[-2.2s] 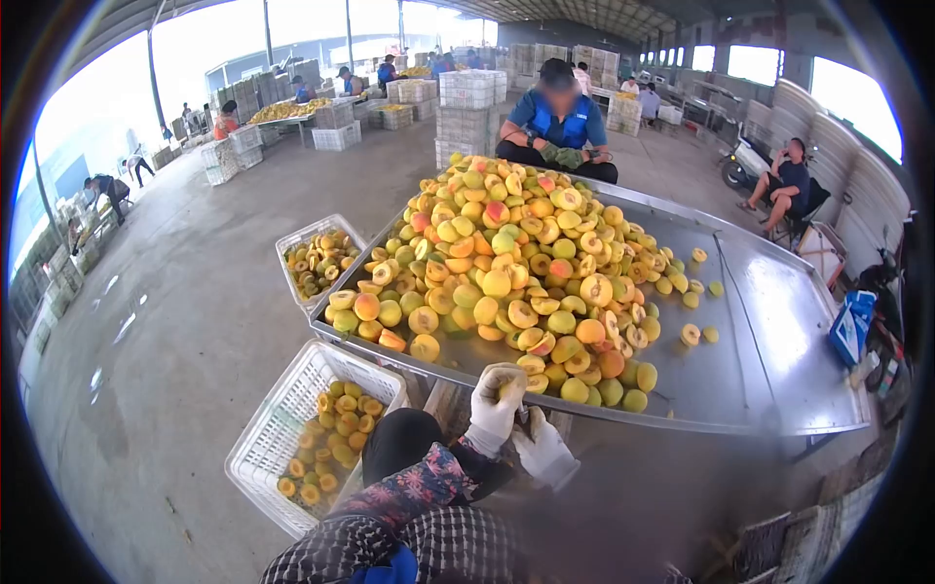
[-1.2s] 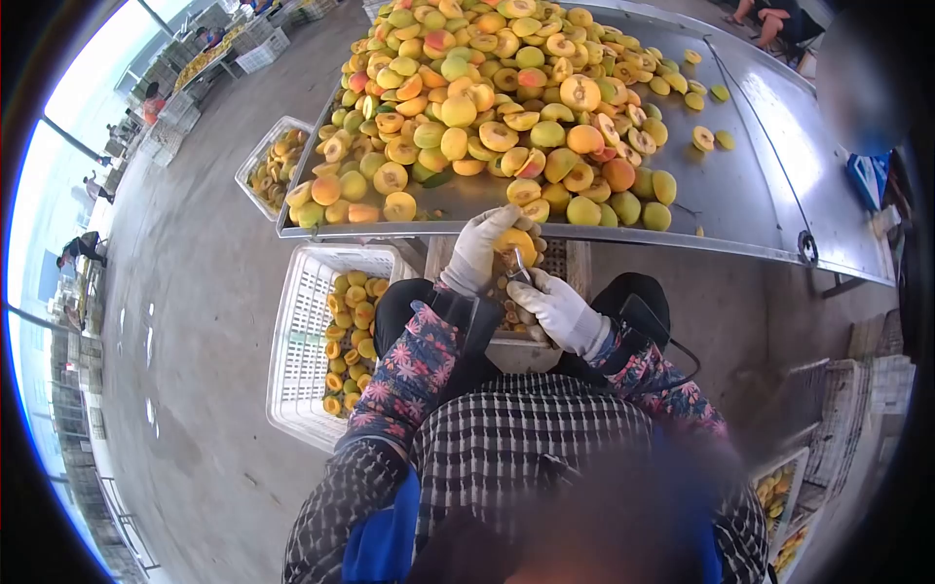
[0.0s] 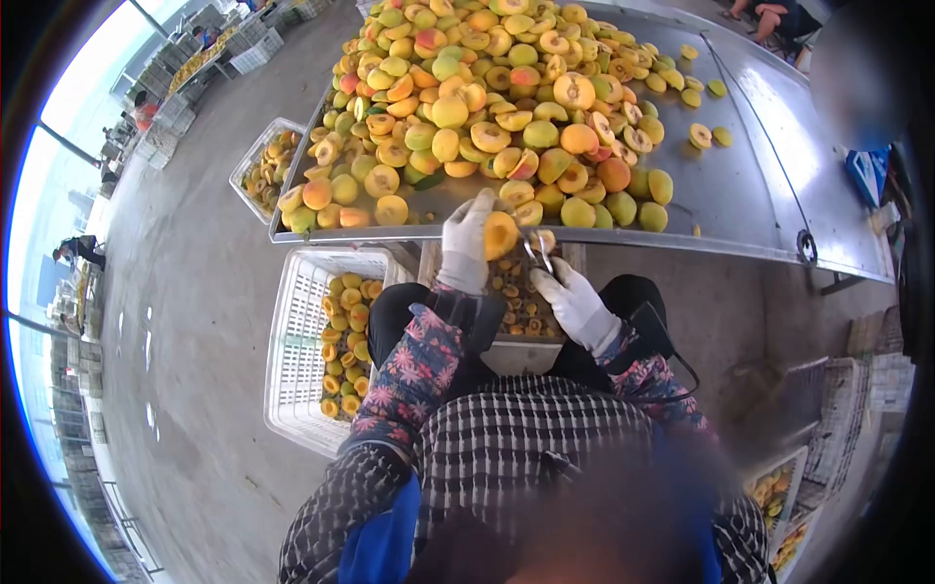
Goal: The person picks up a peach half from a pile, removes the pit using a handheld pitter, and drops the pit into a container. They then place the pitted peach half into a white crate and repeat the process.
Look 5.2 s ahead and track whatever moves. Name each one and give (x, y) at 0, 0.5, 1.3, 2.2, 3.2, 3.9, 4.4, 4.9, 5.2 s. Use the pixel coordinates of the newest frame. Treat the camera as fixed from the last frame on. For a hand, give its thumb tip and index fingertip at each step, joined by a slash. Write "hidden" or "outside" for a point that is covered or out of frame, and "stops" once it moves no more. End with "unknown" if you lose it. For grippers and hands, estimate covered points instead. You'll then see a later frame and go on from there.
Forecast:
metal handheld pitter: (539, 253) (527, 283) (504, 221) (507, 257) (517, 268) (523, 283) (519, 231) (500, 234) (504, 246)
red-blushed peach half: (519, 165) (519, 165) (476, 207) (489, 240) (502, 245) hidden hidden hidden hidden
yellow peach half: hidden hidden hidden (440, 210) (440, 210) (448, 210) (473, 201) (485, 220) (490, 231)
left hand: (487, 194)/(498, 203) (451, 196)/(438, 184) (456, 188)/(469, 174) (471, 195)/(504, 220) (486, 199)/(508, 213) (455, 209)/(430, 203) (458, 181)/(476, 170) (447, 194)/(485, 192) (463, 196)/(497, 206)
right hand: (536, 271)/(532, 270) (535, 304)/(538, 274) (510, 254)/(518, 226) (514, 292)/(515, 253) (529, 270)/(514, 288) (528, 307)/(538, 296) (522, 266)/(523, 239) (507, 263)/(513, 230) (512, 273)/(520, 247)

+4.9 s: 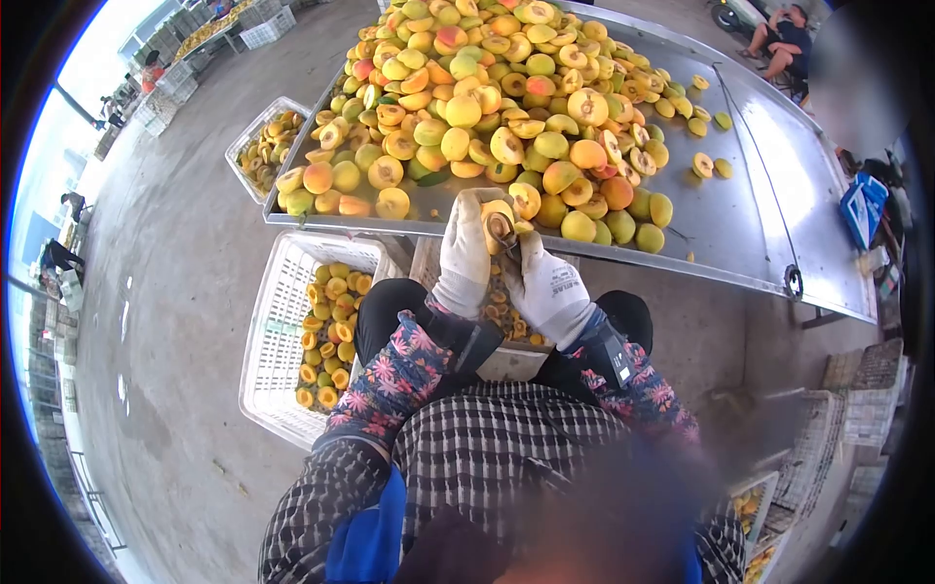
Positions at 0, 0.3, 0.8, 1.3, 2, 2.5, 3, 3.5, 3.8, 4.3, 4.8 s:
metal handheld pitter: (507, 239) (509, 251) (509, 266) (506, 267) (513, 273) (521, 274) (532, 293) (538, 293) (538, 249) (522, 237) (519, 249)
yellow peach half: (497, 223) (499, 236) (498, 243) (501, 247) (507, 247) (504, 244) hidden hidden hidden hidden hidden
yellow peach half: (524, 200) (524, 200) (524, 200) (524, 200) (524, 200) (524, 200) (524, 200) (519, 196) (493, 184) (507, 222) (509, 240)
left hand: (463, 194)/(499, 196) (477, 198)/(507, 212) (469, 191)/(514, 227) (483, 190)/(517, 239) (483, 189)/(519, 229) (498, 195)/(511, 223) (462, 192)/(458, 174) (522, 205)/(507, 174) (482, 187)/(496, 165) (474, 184)/(512, 184) (488, 205)/(514, 218)
right hand: (511, 268)/(520, 237) (515, 279)/(525, 254) (510, 291)/(516, 269) (507, 289)/(496, 273) (528, 276)/(513, 301) (526, 288)/(512, 301) (537, 311)/(540, 283) (540, 312)/(546, 289) (538, 278)/(544, 247) (523, 266)/(539, 226) (531, 282)/(535, 243)

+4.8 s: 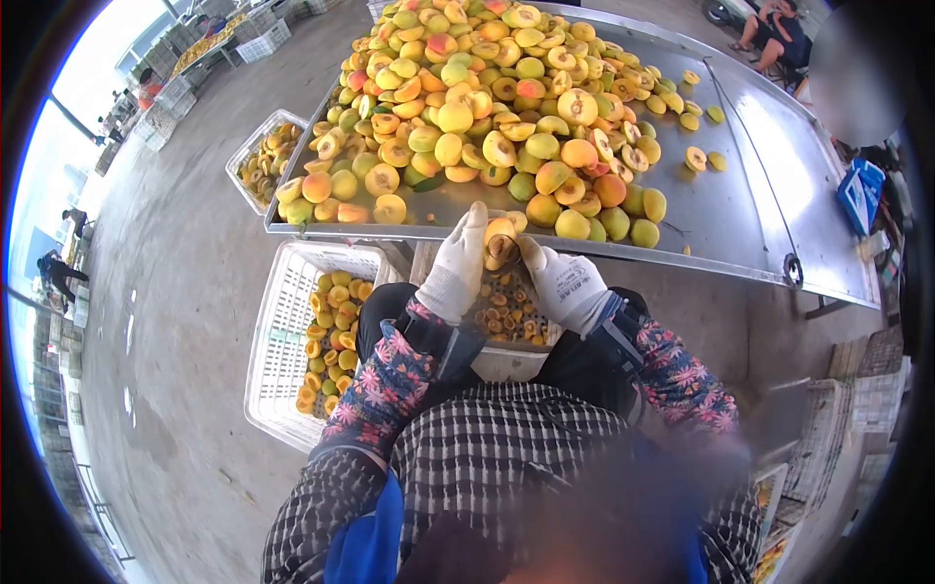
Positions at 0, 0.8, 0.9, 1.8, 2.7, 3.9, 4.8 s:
metal handheld pitter: (513, 248) (504, 260) (506, 273) (502, 277) (522, 299) (516, 237) (504, 277)
greenish-yellow peach half: (514, 220) (514, 220) (514, 220) (514, 220) (514, 220) (504, 222) (500, 250)
left hand: (478, 205)/(505, 217) (466, 204)/(500, 213) (468, 196)/(506, 236) (500, 207)/(514, 246) (390, 202)/(377, 199) (471, 191)/(503, 195) (502, 208)/(513, 234)
right hand: (525, 280)/(528, 241) (504, 298)/(498, 266) (513, 296)/(508, 278) (498, 301)/(490, 303) (525, 317)/(526, 304) (522, 265)/(534, 240) (504, 298)/(505, 261)

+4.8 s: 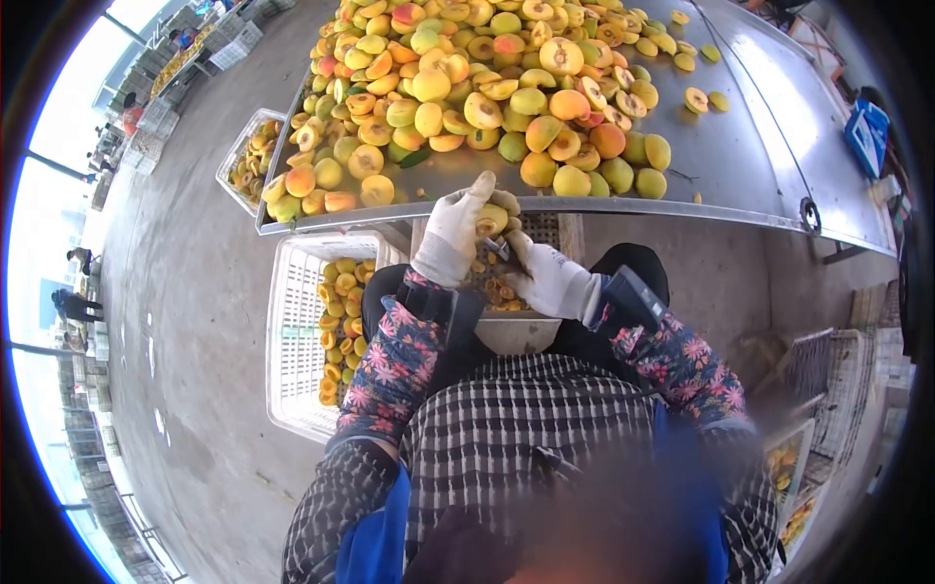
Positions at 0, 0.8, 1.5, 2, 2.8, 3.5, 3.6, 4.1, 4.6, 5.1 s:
metal handheld pitter: (500, 248) (522, 257) (525, 271) (485, 203) (485, 203) (496, 229) (491, 222) (490, 234) (493, 237) (502, 237)
orange-yellow peach half: (446, 142) (446, 142) (432, 115) (435, 178) (469, 196) (473, 211) (466, 207) (479, 207) (486, 218) (498, 215)
left hand: (486, 175)/(504, 201) (393, 180)/(389, 182) (441, 119)/(430, 109) (395, 159)/(426, 138) (421, 175)/(457, 168) (429, 164)/(476, 178) (419, 170)/(467, 174) (463, 170)/(486, 186) (484, 173)/(505, 204) (499, 177)/(510, 194)
right hand: (503, 271)/(499, 231) (533, 277)/(527, 267) (536, 293)/(534, 255) (492, 235)/(493, 188) (491, 243)/(503, 209) (504, 254)/(500, 224) (498, 251)/(491, 222) (487, 260)/(495, 241) (493, 252)/(495, 262) (498, 257)/(497, 250)

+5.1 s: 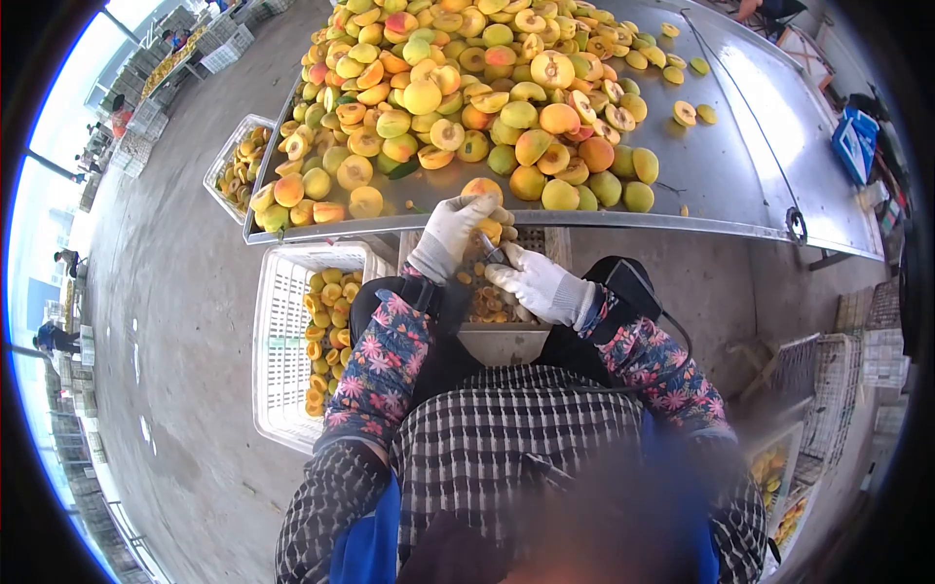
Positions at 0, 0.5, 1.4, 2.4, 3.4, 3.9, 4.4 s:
metal handheld pitter: (492, 251) (500, 247) (499, 249) (532, 249) (485, 220) (496, 222) (490, 242)
orange peach half: (482, 191) (482, 191) (482, 191) (488, 188) (469, 212) (467, 215) (473, 233)
left hand: (490, 191)/(501, 208) (498, 192)/(508, 210) (487, 179)/(509, 196) (500, 193)/(476, 169) (430, 171)/(469, 170) (434, 203)/(463, 174) (439, 189)/(462, 200)
right hand: (488, 271)/(487, 263) (499, 263)/(500, 272) (514, 259)/(497, 281) (534, 278)/(537, 248) (501, 247)/(504, 216) (507, 253)/(515, 222) (510, 283)/(512, 252)

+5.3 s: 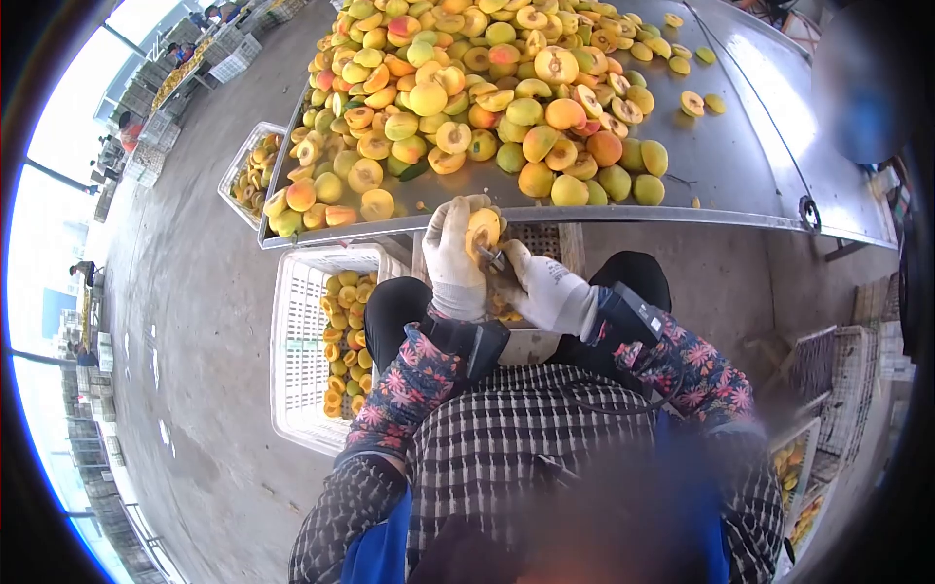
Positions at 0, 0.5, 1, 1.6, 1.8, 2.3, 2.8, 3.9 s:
metal handheld pitter: (491, 257) (502, 246) (497, 260) (526, 268) (521, 273) (515, 278) (513, 258) (474, 221)
orange peach half: (484, 234) (498, 221) (499, 237) (349, 241) hidden hidden hidden hidden
yellow peach half: (365, 175) (365, 175) (365, 175) (365, 175) (365, 175) (365, 172) (352, 151) (457, 203)
left hand: (454, 204)/(480, 204) (467, 196)/(488, 190) (475, 197)/(502, 206) (325, 216)/(335, 212) (303, 243)/(292, 238) (366, 165)/(351, 157) (338, 144)/(338, 139) (410, 179)/(450, 175)
right hand: (498, 285)/(499, 254) (502, 265)/(498, 263) (513, 263)/(498, 290) (533, 286)/(537, 278) (531, 293)/(533, 277) (523, 299)/(530, 291) (522, 279)/(524, 268) (483, 259)/(491, 219)

